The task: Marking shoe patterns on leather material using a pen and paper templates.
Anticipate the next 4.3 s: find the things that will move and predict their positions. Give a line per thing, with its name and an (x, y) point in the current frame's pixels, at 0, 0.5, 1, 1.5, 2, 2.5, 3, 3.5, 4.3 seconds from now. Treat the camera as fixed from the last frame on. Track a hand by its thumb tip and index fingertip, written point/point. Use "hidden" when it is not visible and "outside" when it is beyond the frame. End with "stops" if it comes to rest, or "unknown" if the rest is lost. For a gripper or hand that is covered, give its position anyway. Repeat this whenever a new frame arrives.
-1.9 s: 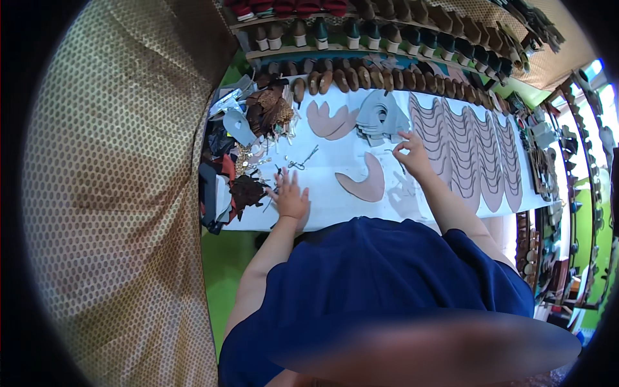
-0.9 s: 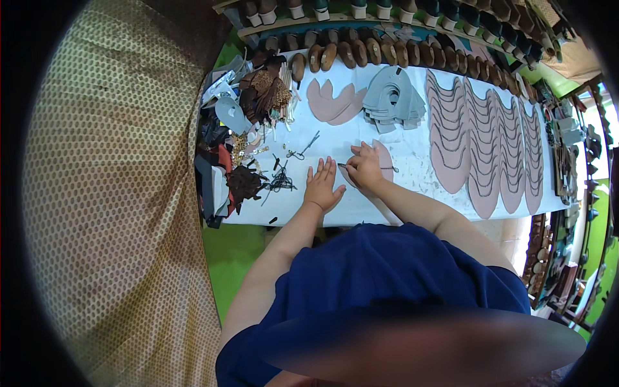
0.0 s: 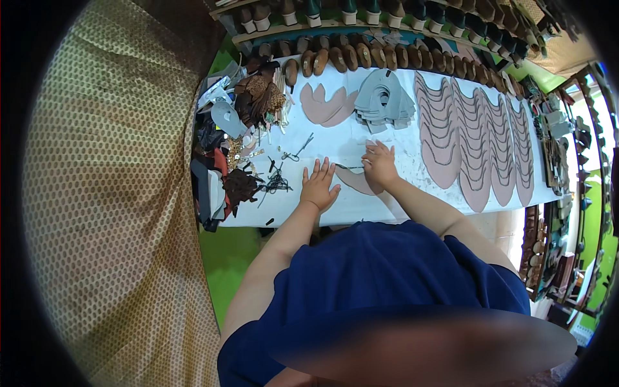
thin black strip: (356, 169) (365, 166) (364, 170) (361, 177) (362, 178) (362, 182) (363, 182) (363, 180) (365, 169)
left hand: (337, 187)/(333, 164) (336, 186)/(334, 163) (337, 182)/(335, 162) (335, 181)/(336, 163) (335, 182)/(331, 159) (343, 185)/(344, 165) (342, 185)/(344, 163) (353, 191)/(355, 169) (355, 190)/(355, 168)
right hand: (365, 165)/(364, 161) (389, 171)/(389, 168) (392, 179)/(395, 177) (388, 193)/(392, 191) (390, 198)/(394, 196) (389, 201)/(389, 200) (389, 200)/(389, 199) (392, 194)/(393, 192) (393, 154)/(393, 150)

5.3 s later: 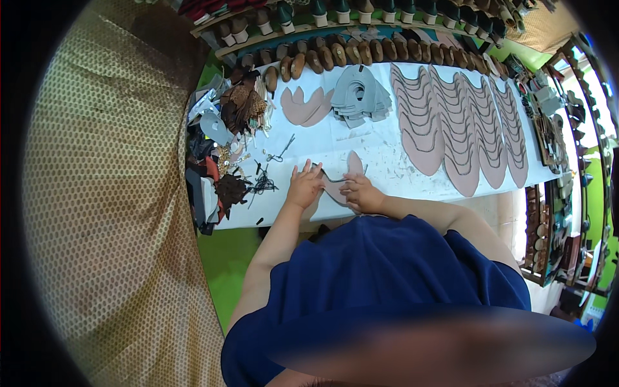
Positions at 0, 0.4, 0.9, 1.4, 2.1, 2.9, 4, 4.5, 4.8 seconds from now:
pink U-shaped leather piece: (339, 193) (347, 193) (348, 192) (351, 189) (352, 189) (351, 190) (341, 195) (339, 196) (336, 197)
thin black strip: (336, 181) (345, 182) (347, 177) (350, 174) (349, 168) (349, 163) (336, 183) (333, 183) (320, 174)
left hand: (321, 188)/(320, 187) (337, 199)/(337, 175) (342, 200)/(340, 177) (352, 197)/(344, 172) (353, 198)/(347, 174) (353, 186)/(350, 162) (305, 201)/(289, 181) stops
right hand: (350, 204)/(347, 200) (369, 170)/(366, 166) (369, 162)/(368, 161) (368, 162)/(367, 162) (354, 155)/(353, 151) (353, 154)/(353, 152) (353, 176)/(348, 156) (349, 198)/(339, 175) (342, 202)/(329, 183)

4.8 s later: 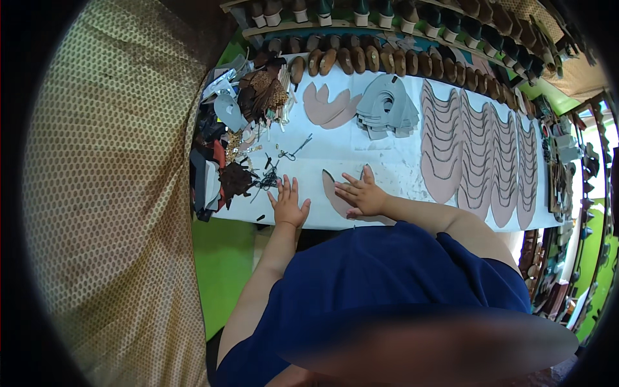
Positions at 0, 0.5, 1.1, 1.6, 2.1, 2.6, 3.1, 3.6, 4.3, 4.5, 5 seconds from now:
pink U-shaped leather piece: (343, 206) (347, 206) (347, 206) (347, 204) (344, 204) (347, 204) (349, 205) (347, 206) (372, 167) (444, 154) (430, 187)
thin black strip: (332, 179) (334, 181) (337, 183) (345, 191) (342, 190) (342, 189) (342, 189) (339, 189) (387, 185) (400, 184) (430, 182)
right hand: (348, 212)/(339, 190) (337, 199)/(328, 177) (354, 222)/(342, 191) (360, 190)/(358, 160) (352, 206)/(348, 175) unknown

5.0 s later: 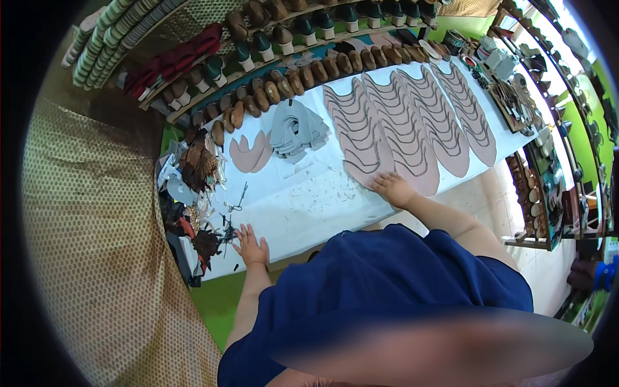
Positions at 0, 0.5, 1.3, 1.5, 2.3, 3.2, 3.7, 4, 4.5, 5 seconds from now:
pink U-shaped leather piece: (250, 161) (250, 161) (250, 161) (247, 160) (238, 156) (307, 141) (381, 175) (381, 182) (290, 153) (286, 214)
pink U-shaped leather piece: (263, 162) (263, 162) (263, 162) (263, 162) (254, 164) (283, 206) (225, 143) (246, 148) stops
left hand: (262, 240)/(248, 225) (263, 240)/(249, 225) (269, 239)/(249, 226) (270, 238)/(252, 224) (272, 238)/(255, 224) (265, 202)/(269, 196) (224, 139)/(227, 138) (256, 161)/(255, 162) (234, 215)/(227, 212) (219, 275)/(217, 273)

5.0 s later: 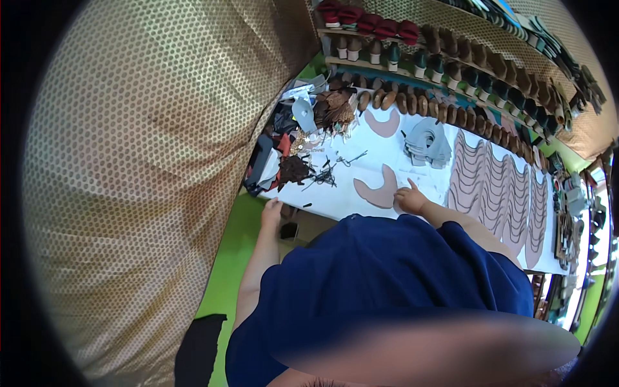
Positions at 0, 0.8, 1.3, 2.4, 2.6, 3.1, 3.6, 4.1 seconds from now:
thin black strip: hidden hidden (369, 199) (395, 194) (397, 188) (408, 213) (371, 195) (373, 190)
left hand: (281, 201)/(278, 198) (303, 198)/(301, 190) (300, 154)/(299, 155) (391, 177)/(390, 174) (396, 176)/(395, 165) (356, 195)/(346, 176) (357, 199)/(350, 178) (359, 200)/(354, 178)
right hand: (400, 204)/(397, 200) (344, 194)/(343, 191) (378, 188)/(379, 186) (398, 183)/(399, 179) (414, 185)/(416, 183) (408, 207)/(409, 206) (372, 191)/(373, 189) (376, 187)/(377, 184)

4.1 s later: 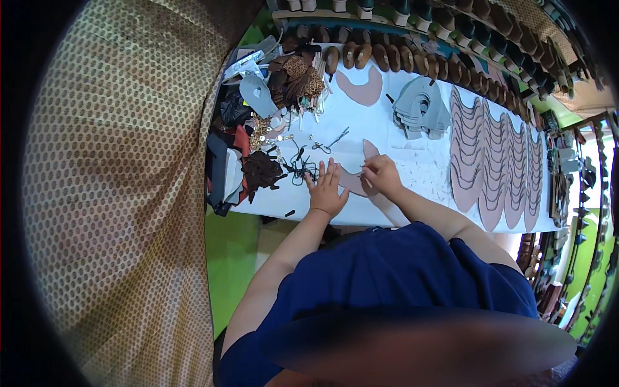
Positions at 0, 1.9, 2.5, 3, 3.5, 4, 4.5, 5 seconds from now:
pink U-shaped leather piece: (360, 185) (372, 198) (388, 206) (384, 210) (386, 201) stops
thin black strip: (362, 176) (405, 198) (393, 196) (395, 196) (382, 191) stops
left hand: (347, 189)/(335, 163) (347, 191)/(335, 167) (350, 194)/(342, 171) (352, 198)/(353, 181) (347, 196)/(348, 177) (356, 203)/(360, 183) stops
right hand: (366, 171)/(366, 168) (369, 203)/(371, 200) (357, 186)/(358, 185) (357, 184)/(357, 183) (413, 181)/(412, 177) (415, 195)/(414, 193) (415, 203)/(414, 199) (414, 204)/(413, 202)

